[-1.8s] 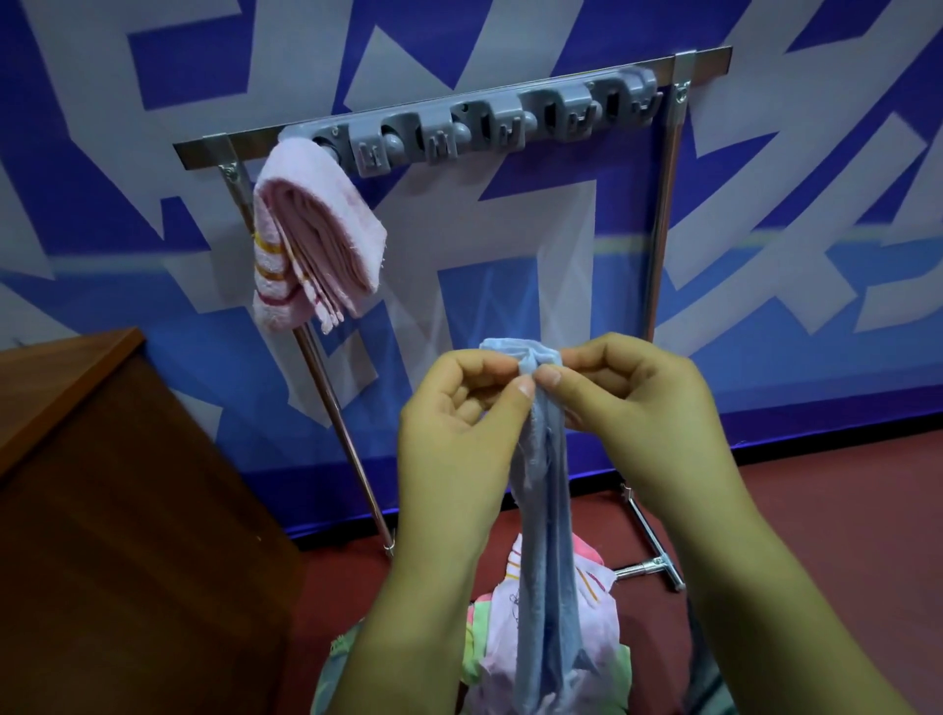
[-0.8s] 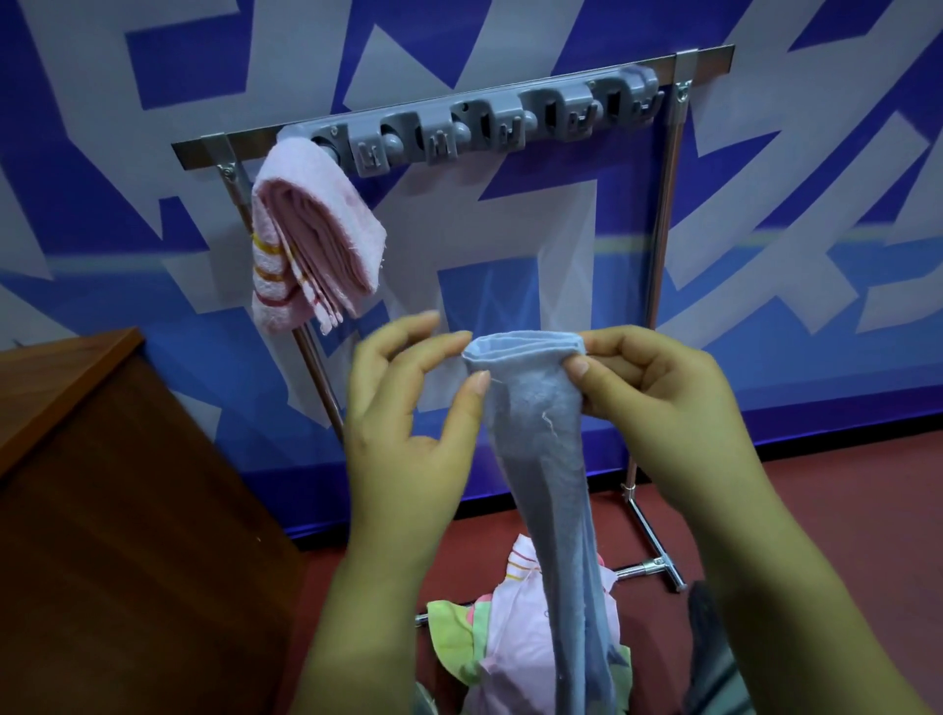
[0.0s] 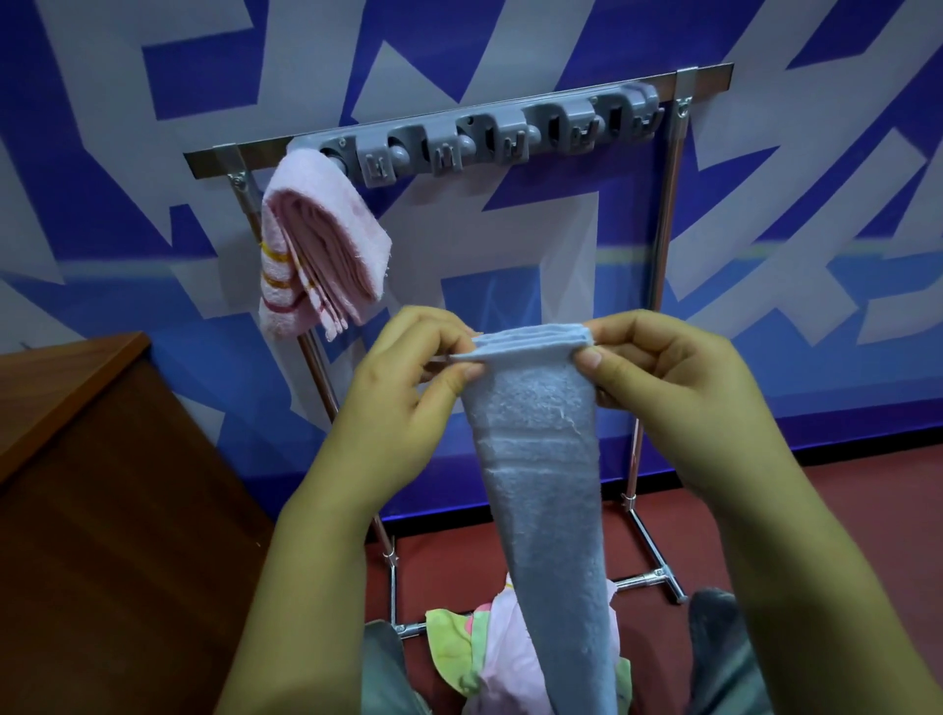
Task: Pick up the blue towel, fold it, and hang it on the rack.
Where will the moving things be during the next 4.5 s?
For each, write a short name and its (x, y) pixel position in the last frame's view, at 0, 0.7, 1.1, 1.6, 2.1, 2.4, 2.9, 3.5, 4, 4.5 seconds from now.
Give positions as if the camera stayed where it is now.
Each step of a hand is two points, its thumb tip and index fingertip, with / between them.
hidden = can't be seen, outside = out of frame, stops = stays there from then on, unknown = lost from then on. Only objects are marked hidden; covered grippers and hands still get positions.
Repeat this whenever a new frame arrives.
light blue towel: (550, 516) (541, 506) (561, 520) (571, 498) (555, 447) (552, 441) (543, 431) (512, 438) (529, 524) (522, 478)
left hand: (473, 362)/(476, 362) (467, 330)/(440, 317) (568, 346)/(540, 257) (582, 295)/(562, 289) (511, 239)/(502, 233) (508, 179)/(497, 178) (476, 160)/(472, 155) (482, 139)/(461, 141) (462, 380)/(472, 388) (510, 468)/(445, 358)
right hand: (576, 352)/(565, 342) (586, 333)/(584, 323) (562, 328)/(552, 312) (582, 389)/(566, 365) (567, 430)/(585, 435) (584, 453)/(569, 454) (558, 450)/(575, 460) (547, 491)/(493, 489) (532, 438)/(511, 390) (554, 374)/(519, 323)

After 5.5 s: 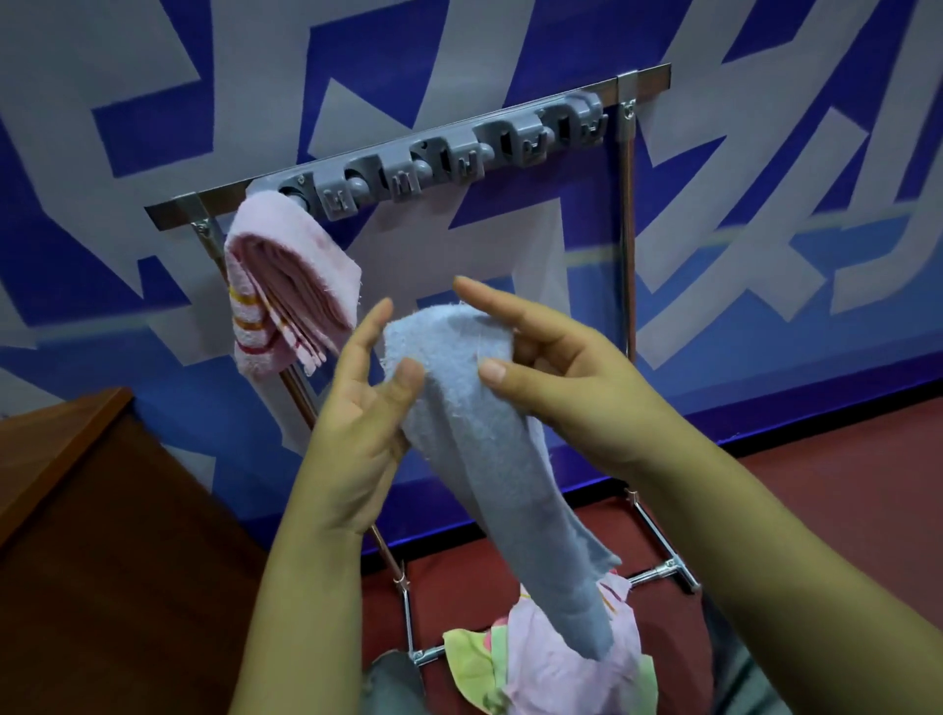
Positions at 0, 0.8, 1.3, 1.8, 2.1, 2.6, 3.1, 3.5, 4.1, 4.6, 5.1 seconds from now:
light blue towel: (501, 464) (502, 454) (490, 468) (487, 468) (475, 484) (488, 431) (374, 290) (304, 185) (310, 174) (340, 238) (343, 260)
left hand: (421, 362)/(399, 291) (434, 342)/(414, 274) (412, 322)/(390, 284) (447, 335)/(449, 300) (452, 328)/(446, 293) (418, 305)/(418, 273) (408, 208)/(370, 187) (357, 190)/(261, 155) (300, 203)/(273, 129) (314, 229)/(347, 182) (304, 196)/(332, 182)
right hand: (481, 373)/(458, 291) (491, 363)/(467, 294) (483, 367)/(450, 320) (516, 371)/(503, 299) (507, 394)/(479, 344) (444, 304)/(427, 279) (339, 147)/(338, 171) (218, 56)/(246, 97) (312, 56)/outside (448, 200)/(422, 187) (439, 281)/(430, 264)

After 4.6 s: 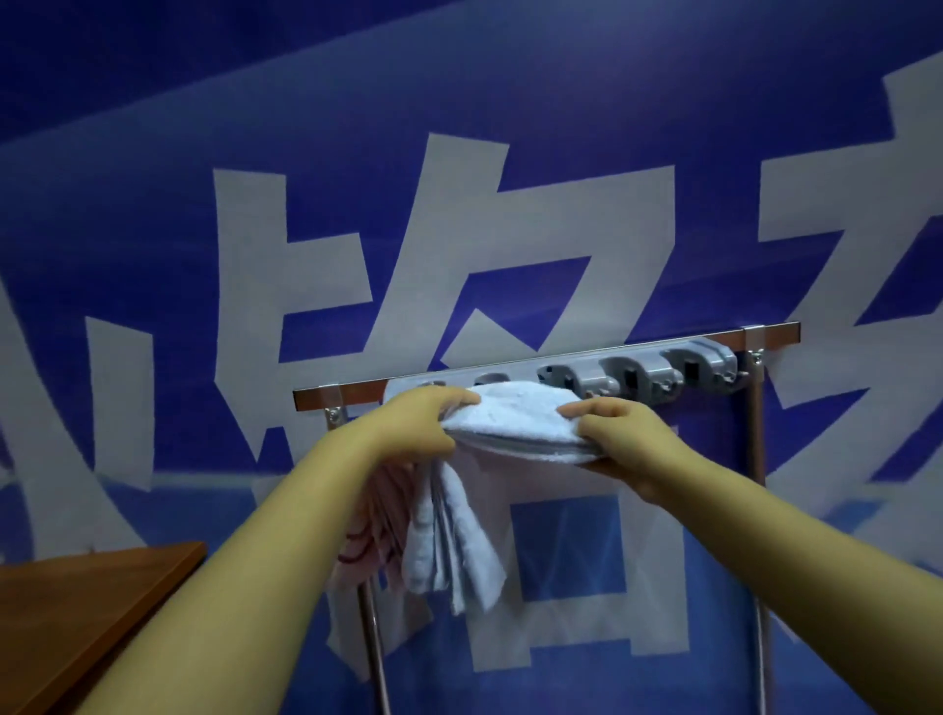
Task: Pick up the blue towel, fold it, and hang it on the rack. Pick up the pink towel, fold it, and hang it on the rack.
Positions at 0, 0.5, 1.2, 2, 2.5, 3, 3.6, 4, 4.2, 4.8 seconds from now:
light blue towel: (471, 464) (466, 482) (467, 488) (477, 499) stops
left hand: (442, 442)/(479, 397) (440, 410)/(466, 397) (451, 410)/(474, 432) outside outside outside outside outside (585, 688)/(587, 659) outside
right hand: (579, 431)/(554, 415) (553, 506)/(545, 484) (508, 552)/(477, 515) outside outside outside outside outside outside outside/(597, 651)

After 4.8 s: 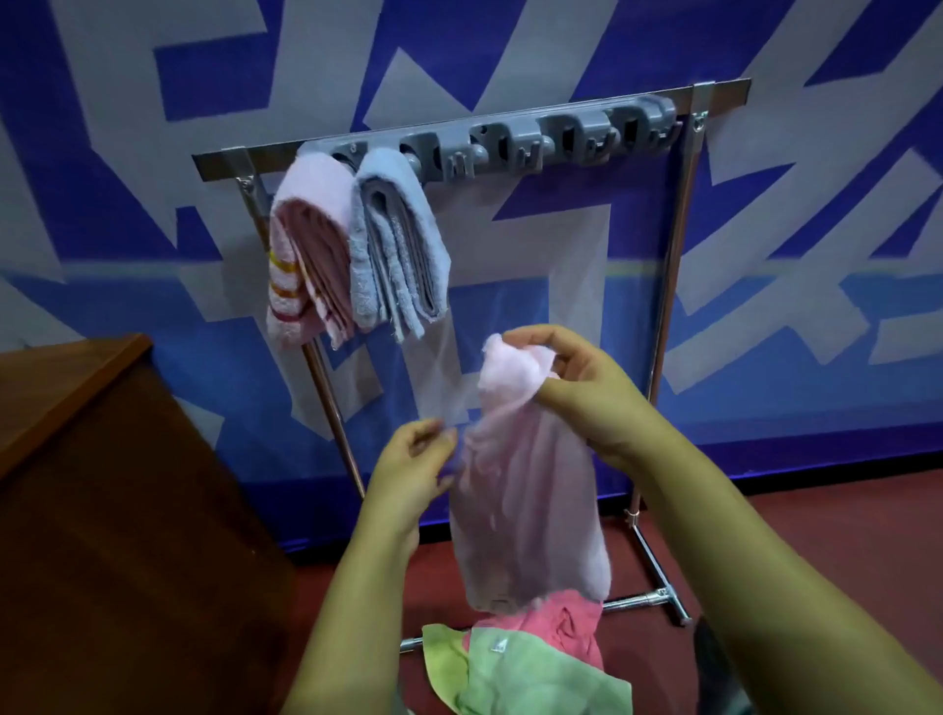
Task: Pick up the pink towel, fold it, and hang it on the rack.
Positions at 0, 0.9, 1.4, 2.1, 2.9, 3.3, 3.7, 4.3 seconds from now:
pale pink striped towel: (526, 486) (522, 527) (510, 512) (526, 487) (538, 533) (556, 545) (564, 545) (537, 514)
left hand: (452, 427)/(455, 418) (434, 367)/(438, 360) (336, 354)/(338, 350) (298, 360)/(309, 357) (483, 374)/(488, 378) (532, 374)/(541, 373) (536, 372)/(540, 373) (494, 372)/(503, 362)
right hand: (516, 389)/(499, 345) (500, 353)/(497, 322) (606, 449)/(617, 439) (685, 311)/(682, 334) (576, 352)/(556, 371) (542, 354)/(521, 370) (532, 365)/(506, 363) (565, 346)/(545, 364)

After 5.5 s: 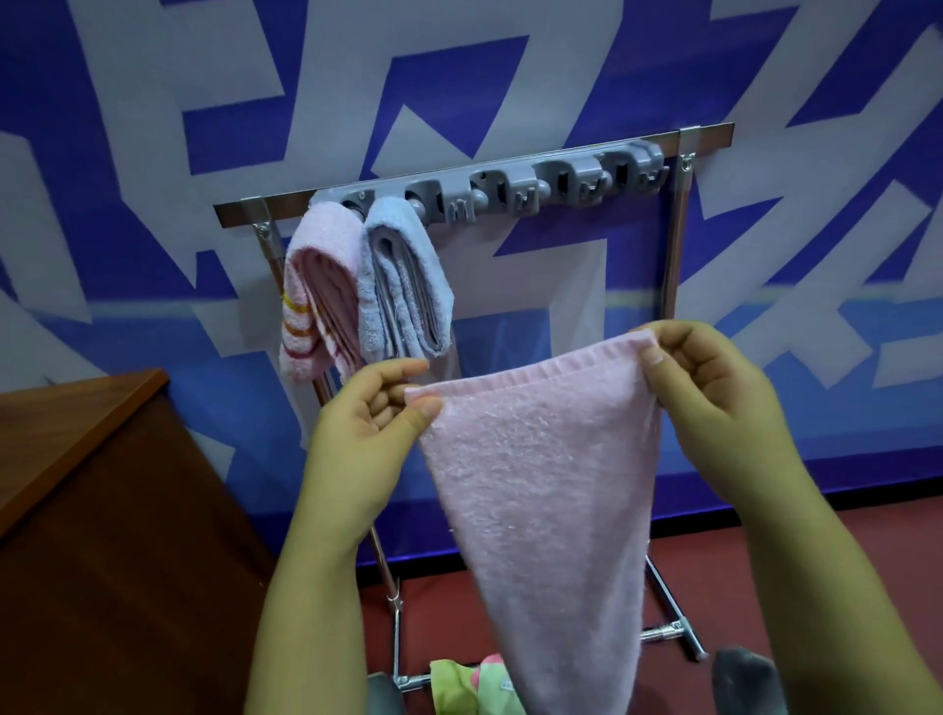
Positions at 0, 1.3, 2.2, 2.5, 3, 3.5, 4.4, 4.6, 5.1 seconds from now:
pale pink striped towel: (548, 516) (563, 545) (554, 551) (546, 544) (560, 526) (571, 514) (555, 559) (551, 554) (531, 507)
left hand: (434, 398)/(431, 362) (537, 394)/(522, 388) (527, 398)/(526, 388) (506, 390)/(530, 374) (522, 405)/(514, 369) (517, 355)/(504, 350) (543, 366)/(543, 319) (537, 358)/(535, 305) (515, 312)/(517, 257)
right hand: (643, 340)/(626, 345) (559, 377)/(548, 382) (538, 399)/(527, 373) (529, 405)/(529, 373) (597, 371)/(572, 345) (605, 333)/(598, 314) (557, 396)/(540, 377) (558, 511)/(548, 485) (582, 516)/(568, 522)

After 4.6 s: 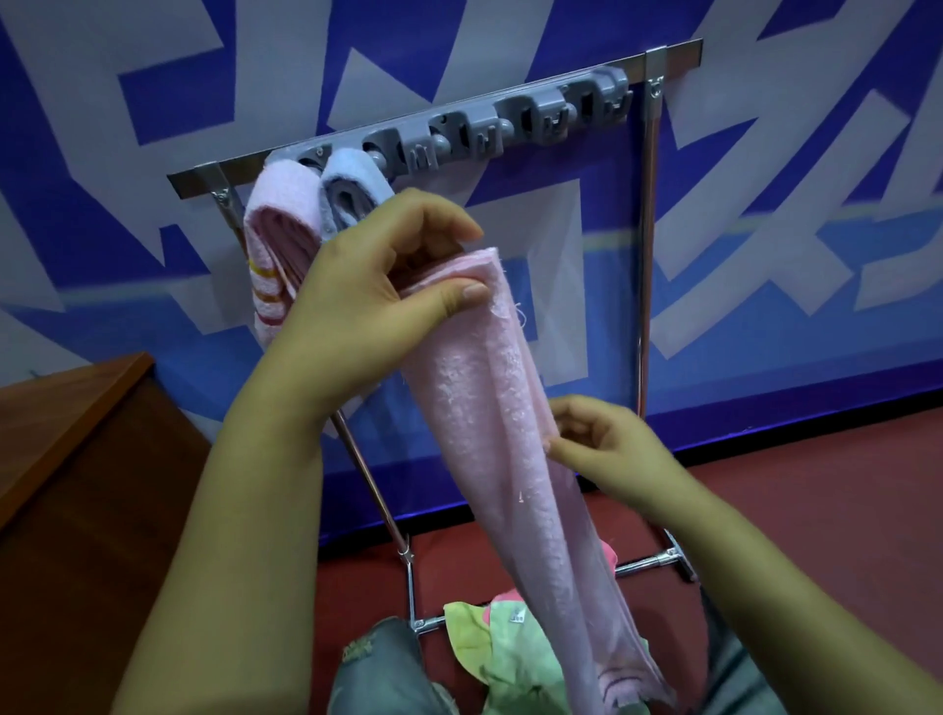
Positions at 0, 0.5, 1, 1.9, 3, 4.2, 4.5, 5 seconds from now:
pale pink striped towel: (523, 479) (503, 439) (496, 436) (475, 436) (491, 472) (493, 457) (505, 471) (503, 450)
left hand: (489, 288)/(483, 235) (465, 245)/(460, 187) (447, 240)/(443, 193) (422, 200)/(417, 171) (466, 400)/(460, 352) (446, 326)/(438, 268) (471, 331)/(467, 275) (458, 323)/(418, 259)
right hand: (535, 445)/(523, 421) (560, 449)/(546, 455) (519, 468)/(529, 471) (530, 481)/(480, 484) (531, 356)/(508, 321) (532, 305)/(532, 233) (525, 353)/(550, 250) (520, 354)/(469, 329)

